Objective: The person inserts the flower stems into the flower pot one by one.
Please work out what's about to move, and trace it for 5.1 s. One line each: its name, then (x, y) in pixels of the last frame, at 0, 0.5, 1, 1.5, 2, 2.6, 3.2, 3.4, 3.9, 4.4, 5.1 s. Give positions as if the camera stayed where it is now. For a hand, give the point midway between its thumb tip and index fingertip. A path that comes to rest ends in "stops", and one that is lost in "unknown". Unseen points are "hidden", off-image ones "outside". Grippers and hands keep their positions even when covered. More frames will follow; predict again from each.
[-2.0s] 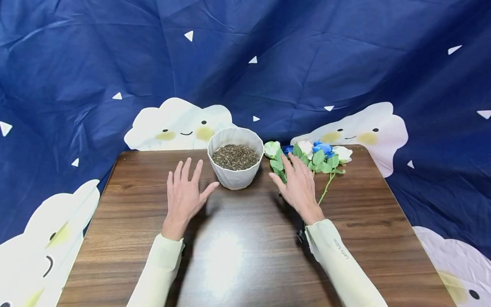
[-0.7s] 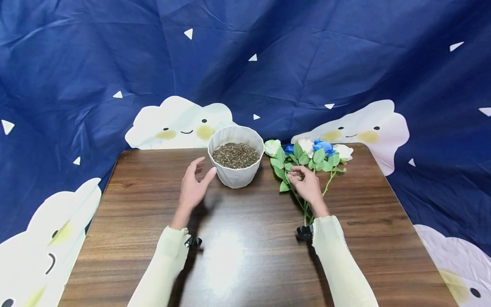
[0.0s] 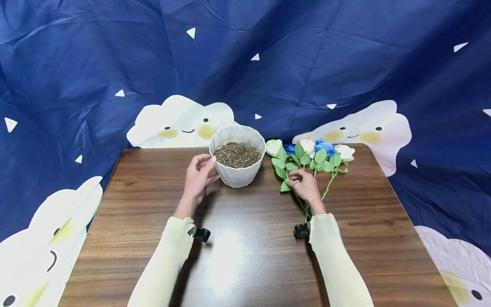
green-white rose: (282, 166) (282, 167) (281, 162) (284, 156) (295, 149) (300, 139) (301, 131) (303, 129) (305, 124) (304, 118) (299, 106)
right hand: (294, 177) (293, 181) (292, 178) (293, 172) (295, 167) (295, 155) (294, 144) (296, 141) (300, 133) (301, 124) (293, 115)

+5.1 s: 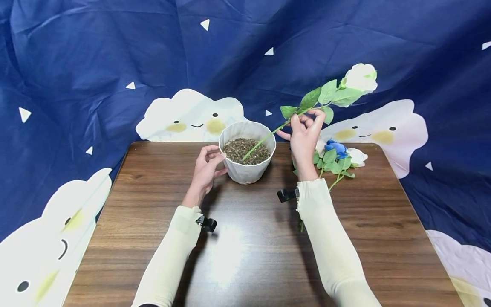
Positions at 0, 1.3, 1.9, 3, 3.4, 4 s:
green-white rose: (315, 104) (274, 92) (268, 92) (256, 97) (247, 100) (240, 103)
right hand: (307, 113) (268, 107) (259, 108) (251, 115) (247, 118) (245, 122)

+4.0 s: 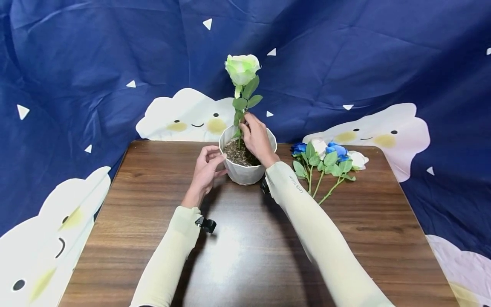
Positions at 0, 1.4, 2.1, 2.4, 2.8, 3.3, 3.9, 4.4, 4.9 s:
pale pink rose: (313, 163) (313, 163) (313, 163) (313, 163) (313, 163) (315, 161) (325, 151) (332, 133) (336, 119)
right hand: (246, 123) (256, 123) (296, 135) (311, 143) (323, 161) (315, 174) (320, 163) (323, 149) (327, 136)

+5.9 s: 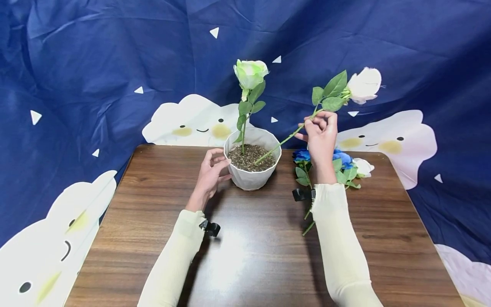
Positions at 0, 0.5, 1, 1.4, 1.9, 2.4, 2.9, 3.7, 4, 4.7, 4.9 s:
pale pink rose: (322, 103) (311, 100) (286, 100) (275, 101) (268, 101) (267, 107) (263, 107) (267, 103) stops
right hand: (318, 116) (307, 113) (285, 117) (275, 122) (270, 124) (268, 127) (267, 128) (296, 138) (307, 148) (315, 176) (315, 180)

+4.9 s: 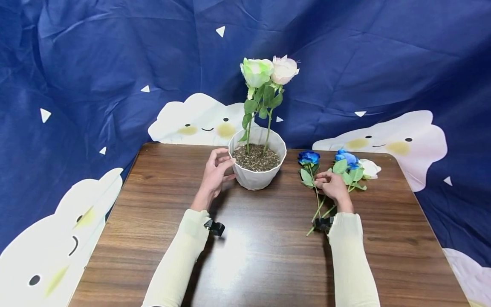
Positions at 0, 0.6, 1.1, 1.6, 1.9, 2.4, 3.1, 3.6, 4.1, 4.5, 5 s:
dark blue rose: (312, 175) (309, 173) (317, 162) (327, 153) (327, 151) (328, 147) (330, 140) (328, 130) (318, 119) (313, 113) (300, 111)
right hand: (320, 180) (317, 178) (321, 167) (331, 158) (331, 154) (332, 149) (336, 139) (335, 129) (327, 120) (319, 116) (306, 116)

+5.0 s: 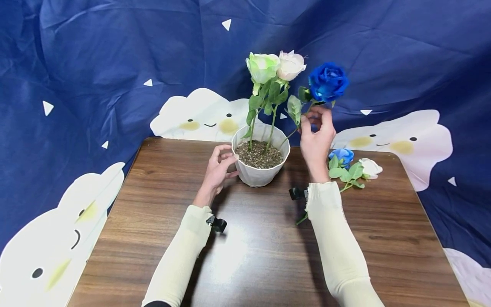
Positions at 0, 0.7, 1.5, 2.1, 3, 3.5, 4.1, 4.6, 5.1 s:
dark blue rose: (308, 108) (288, 114) (279, 121) (280, 114) stops
light blue rose: (335, 169) (335, 169) (335, 169) (335, 169) (335, 169) (335, 169) (336, 172) (348, 162) (366, 150)
right hand: (311, 113) (295, 120) (285, 125) (306, 128) (346, 157) (336, 176) (330, 181) (336, 170) (348, 157)

